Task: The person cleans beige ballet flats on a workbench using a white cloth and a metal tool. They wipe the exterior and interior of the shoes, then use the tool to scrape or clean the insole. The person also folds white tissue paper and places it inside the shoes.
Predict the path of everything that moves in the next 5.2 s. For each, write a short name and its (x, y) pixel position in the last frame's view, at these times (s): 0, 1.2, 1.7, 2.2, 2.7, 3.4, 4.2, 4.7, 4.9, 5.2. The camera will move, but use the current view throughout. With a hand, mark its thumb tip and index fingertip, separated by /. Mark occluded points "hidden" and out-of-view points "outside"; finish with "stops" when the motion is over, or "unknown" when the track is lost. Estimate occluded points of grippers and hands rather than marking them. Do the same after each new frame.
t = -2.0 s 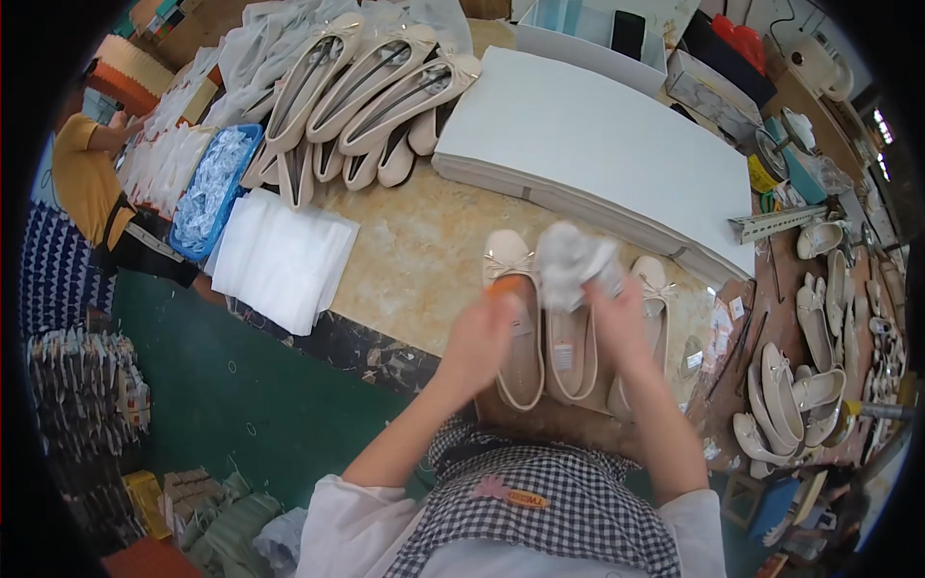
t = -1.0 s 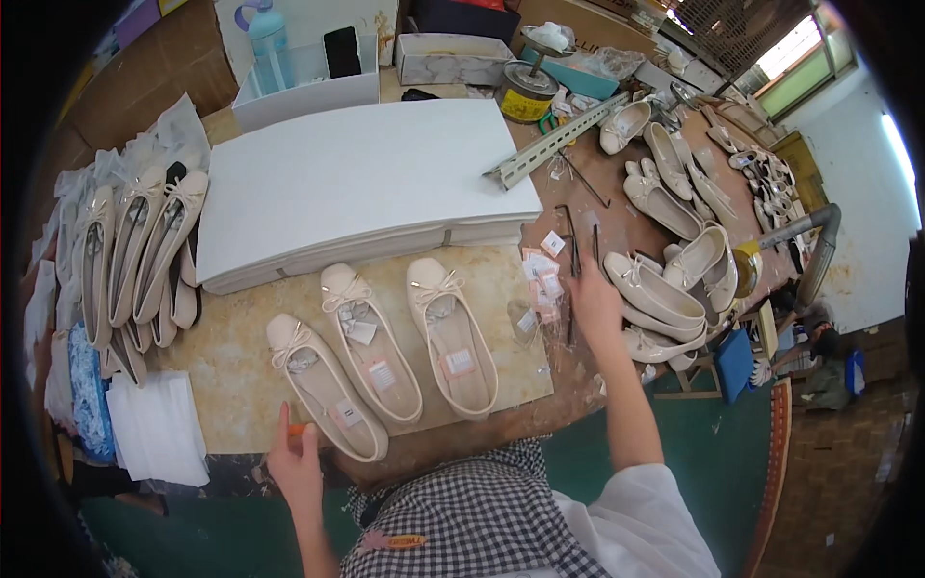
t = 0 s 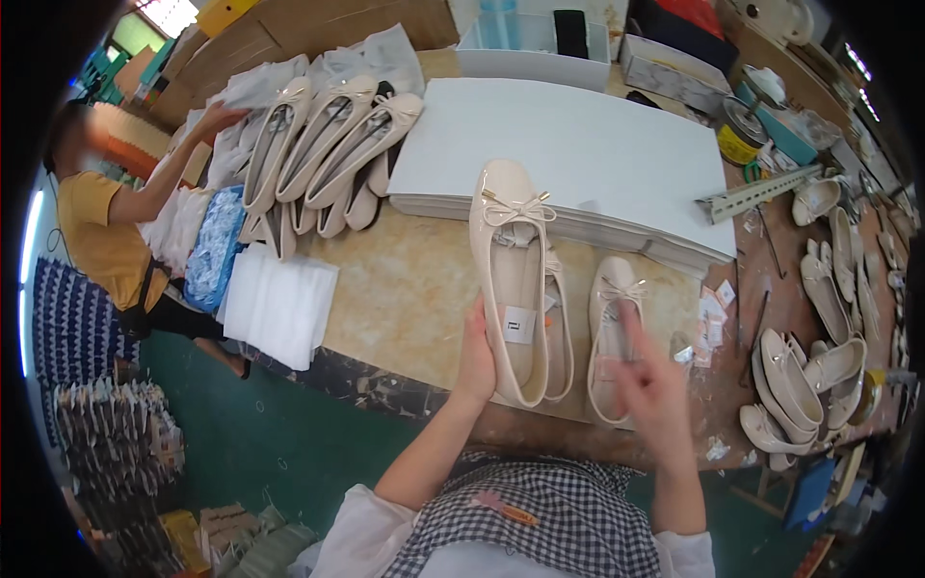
beige ballet flat: (513, 282) (408, 284) (370, 307) (370, 307) (370, 307) (370, 307) (370, 307) (370, 307) (370, 307) (370, 298)
beige ballet flat: (555, 325) (555, 325) (537, 318) (520, 292) (525, 319) (432, 297) stops
beige ballet flat: (614, 335) (614, 335) (614, 335) (614, 335) (614, 335) (606, 359) (536, 292) (520, 298) (533, 295) (564, 349)
thin black stick: (623, 332) (419, 303) (392, 306) (365, 310) (365, 310) (365, 310) (365, 310) (365, 310) (365, 310) (357, 295)
thin black stick: (756, 332) (773, 311) (773, 369) (553, 294) (541, 318) (426, 305) stops
thin black stick: (758, 290) (758, 290) (758, 290) (758, 290) (759, 312) (759, 331) (566, 306) (540, 283) (534, 299) (568, 341)
left hand: (456, 307)/(504, 289) (449, 330)/(437, 302) (496, 330)/(551, 343) (484, 320)/(506, 296) (489, 349)/(502, 334) (566, 350)/(592, 359) (503, 320)/(520, 297) (521, 335)/(532, 305) (541, 348)/(535, 310) (378, 313)/(356, 288)
right hand: (629, 357)/(634, 306) (741, 324)/(752, 303) (753, 390)/(753, 384) (575, 355)/(568, 326) (557, 360)/(555, 332) (745, 351)/(752, 354) (586, 380)/(581, 341) (566, 333)/(567, 303) (557, 343)/(560, 314) (592, 362)/(597, 341)

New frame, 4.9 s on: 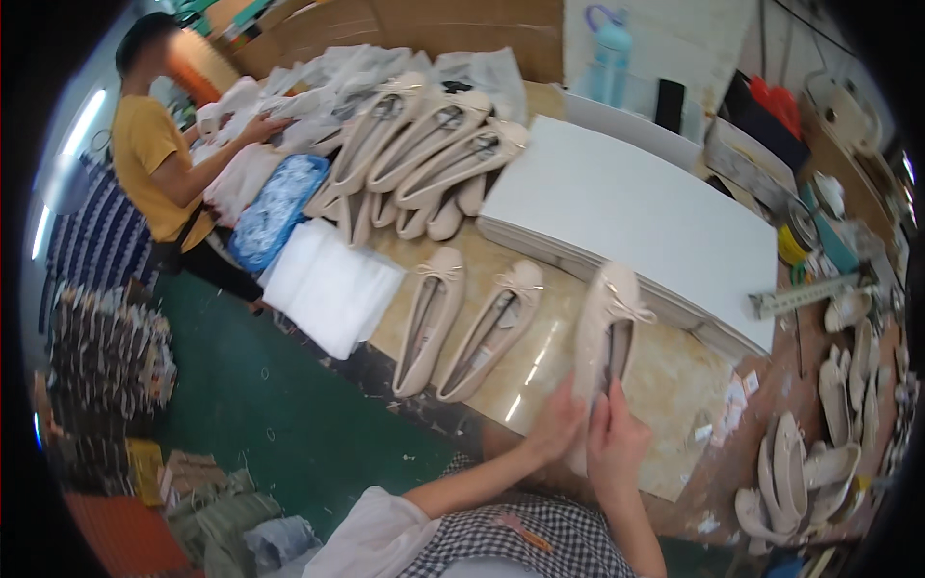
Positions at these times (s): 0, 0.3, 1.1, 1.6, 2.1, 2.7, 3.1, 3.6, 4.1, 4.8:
beige ballet flat: (429, 321) (431, 312) (496, 348) (496, 348) (496, 348) (496, 348) (463, 372) (369, 48) hidden hidden
beige ballet flat: (491, 331) (491, 331) (491, 331) (491, 331) (491, 331) (491, 331) (491, 331) (491, 331) (491, 331) (254, 310)
beige ballet flat: (607, 354) (610, 404) (595, 398) (594, 371) (556, 367) (352, 240) stops
thin black stick: (426, 318) (424, 306) (485, 361) (485, 361) (485, 361) hidden hidden hidden hidden hidden
thin black stick: (487, 331) (487, 331) (487, 331) (487, 331) (487, 331) hidden hidden hidden hidden (332, 360)
thin black stick: (610, 358) (615, 396) (603, 383) (600, 381) hidden hidden hidden (512, 345) stops
bunch of white tissue bags: (332, 286) (332, 286) (335, 282) (334, 280) (321, 286) (258, 301) (276, 285) (216, 218) (272, 271) (263, 260)
left hand: (586, 398)/(584, 362) (437, 329)/(420, 299) (373, 305)/(357, 303) (397, 326)/(380, 316) (354, 303)/(353, 309) (251, 281)/(254, 279) (288, 280)/(295, 274) (210, 217)/(211, 238) (283, 255)/(286, 252) (288, 313)/(287, 312)
right hand: (603, 398)/(611, 372) (621, 420)/(629, 402) (609, 403)/(617, 387) (608, 416)/(615, 395) (590, 381)/(596, 358) (442, 369)/(445, 350) (474, 427)/(482, 382) (256, 208)/(269, 202) (502, 403)/(507, 374) (347, 438)/(346, 392)

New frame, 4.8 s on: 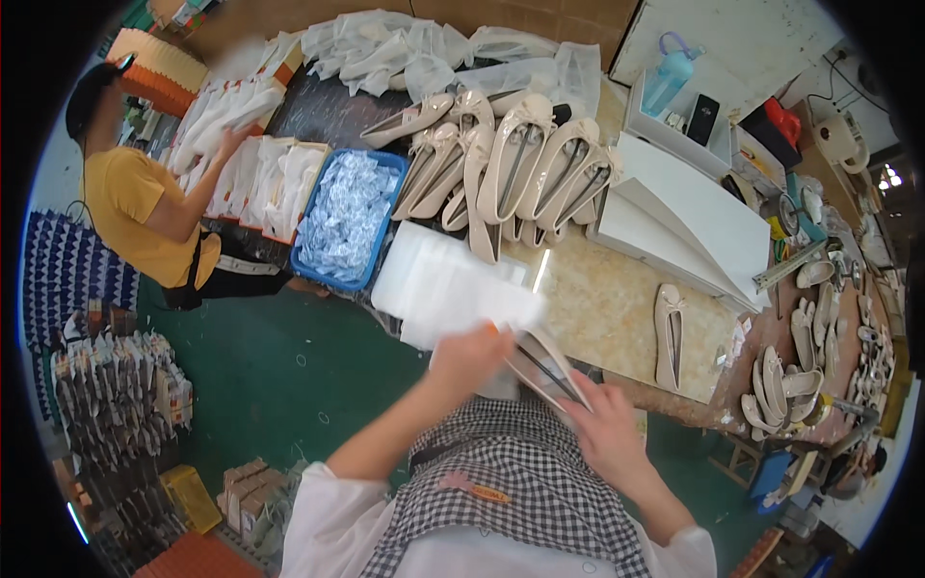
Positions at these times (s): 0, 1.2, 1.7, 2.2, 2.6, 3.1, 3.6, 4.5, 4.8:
beige ballet flat: (669, 335) (533, 210) hidden hidden hidden hidden hidden hidden hidden
beige ballet flat: (513, 159) (513, 159) (529, 151) (450, 298) hidden hidden hidden hidden hidden
beige ballet flat: (558, 169) (558, 169) (558, 169) (558, 169) (558, 169) (529, 229) hidden hidden hidden
beige ballet flat: (580, 188) (580, 188) (580, 188) (580, 188) (580, 188) (580, 188) (580, 188) (365, 65) hidden
bunch of white tissue bags: (465, 303) (485, 305) (389, 272) (396, 238) (369, 237) (398, 225) (393, 186) (353, 214) (392, 232)
left hand: (506, 345)/(500, 343) (498, 364)/(497, 366) (353, 264)/(355, 263) (426, 280)/(426, 274) (324, 225)/(329, 237) (419, 214)/(415, 218) (326, 208)/(327, 228) (332, 216)/(325, 241) (351, 219)/(352, 234)
right hand: (585, 418)/(572, 389) (539, 300)/(524, 288) (512, 211)/(533, 198) (485, 316)/(483, 290) (400, 235)/(404, 223) (569, 278)/(569, 253) (368, 222)/(373, 217) (384, 198)/(377, 180) (511, 230)/(514, 223)

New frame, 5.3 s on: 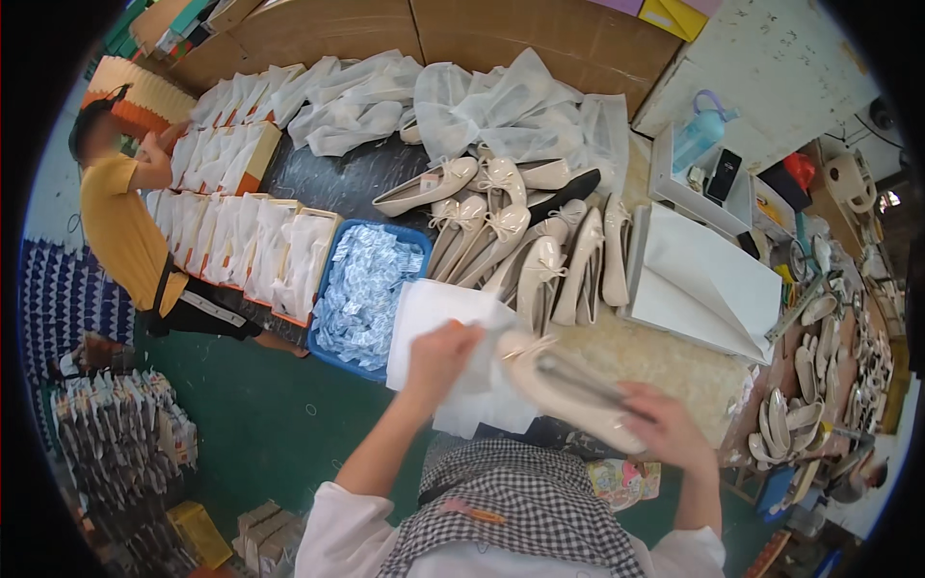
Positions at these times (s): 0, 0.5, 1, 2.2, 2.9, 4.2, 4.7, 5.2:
beige ballet flat: (539, 285) (539, 285) (586, 317) hidden hidden hidden hidden hidden
beige ballet flat: (580, 267) (580, 267) hidden (515, 391) hidden hidden hidden hidden
beige ballet flat: hidden hidden hidden (579, 268) (599, 261) hidden hidden hidden
beige ballet flat: (616, 251) (616, 251) (616, 251) (616, 251) (616, 251) (617, 241) (545, 314) (495, 340)
bunch of white tissue bags: (470, 354) (435, 367) (463, 361) (433, 321) (405, 346) (442, 277) (493, 362) (491, 322)
left hand: (476, 347)/(479, 339) (384, 340)/(390, 354) (454, 334)/(451, 332) (465, 332)/(459, 332) (439, 322)/(436, 333) (478, 277)/(471, 273) (462, 323)/(475, 334) (560, 406)/(573, 402)
right hand: (621, 405)/(613, 383) (467, 337)/(470, 329) (593, 360)/(600, 346) (565, 414)/(552, 375) (591, 306)/(602, 288) (606, 284)/(624, 270) (564, 394)/(557, 362) (573, 385)/(564, 357)

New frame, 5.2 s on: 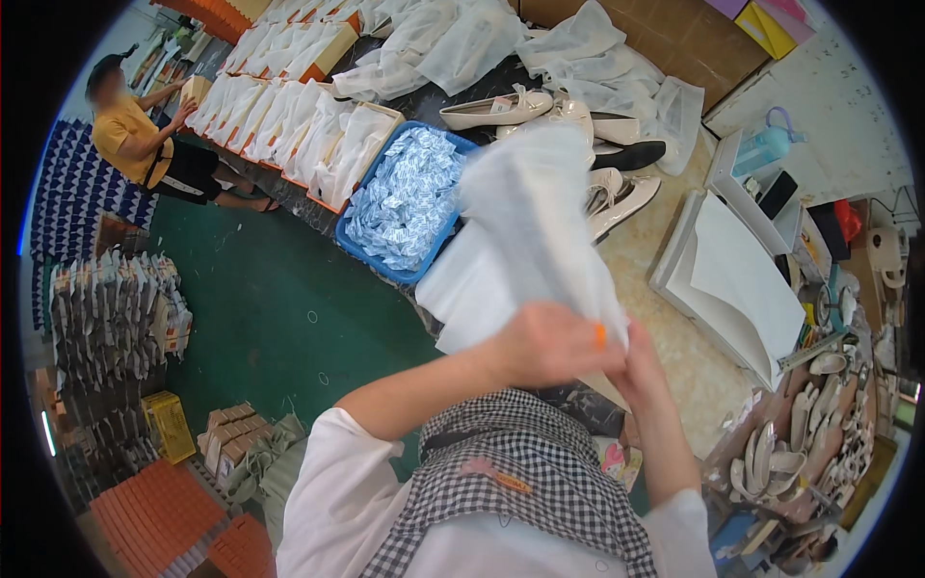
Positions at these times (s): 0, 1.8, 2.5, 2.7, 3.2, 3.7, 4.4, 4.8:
beige ballet flat: (624, 205) (624, 205) (624, 205) (624, 205) (626, 214) (631, 305) hidden hidden
white tissue bag: hidden (524, 325) (506, 262) (488, 282) (489, 253) (479, 261) hidden hidden
left hand: (592, 334)/(608, 331) (483, 284)/(482, 277) (511, 314)/(497, 301) (503, 289)/(500, 292) (508, 278)/(511, 270) (518, 256)/(514, 249) (552, 349)/(544, 326) (541, 336)/(534, 323)
right hand: (606, 320)/(602, 293) (586, 319)/(576, 322) (527, 278)/(533, 267) (515, 305)/(521, 290) (613, 227)/(626, 225) (608, 356)/(629, 332) (614, 293)/(607, 278) (634, 351)/(627, 340)

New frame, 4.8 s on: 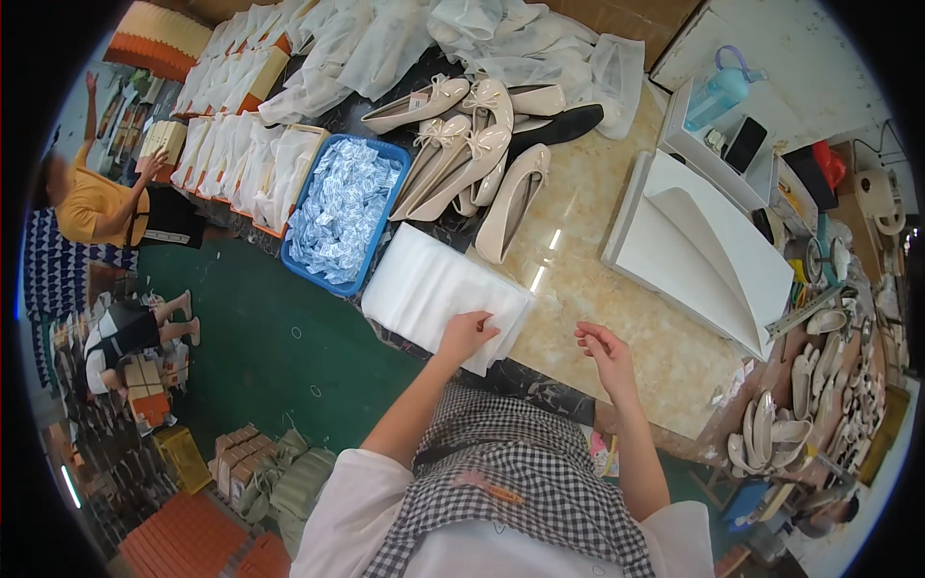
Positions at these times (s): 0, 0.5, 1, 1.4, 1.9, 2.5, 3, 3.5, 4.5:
beige ballet flat: (513, 202) (513, 202) (513, 202) (486, 234) hidden hidden hidden hidden hidden
beige ballet flat: (559, 129) (559, 129) (559, 129) (559, 129) (559, 129) (568, 125) (569, 235) (440, 122) hidden
bunch of white tissue bags: (445, 296) (372, 278) (356, 207) (378, 216) (298, 190) (343, 203) (345, 198) (362, 153) (394, 197)
left hand: (496, 330)/(488, 317) (334, 254)/(332, 263) (336, 227)/(334, 220) (385, 200)/(384, 200) (278, 184)/(276, 194) (344, 206)/(344, 204) (385, 177)/(383, 179) (356, 218)/(356, 209) (405, 209)/(407, 209)
right hand: (588, 337)/(579, 325) (516, 328)/(512, 315) (481, 253)/(502, 235) (512, 317)/(511, 274) (313, 152)/(336, 120) (543, 133)/(541, 109) (574, 300)/(584, 284) (429, 186)/(437, 171) (462, 224)/(464, 210)

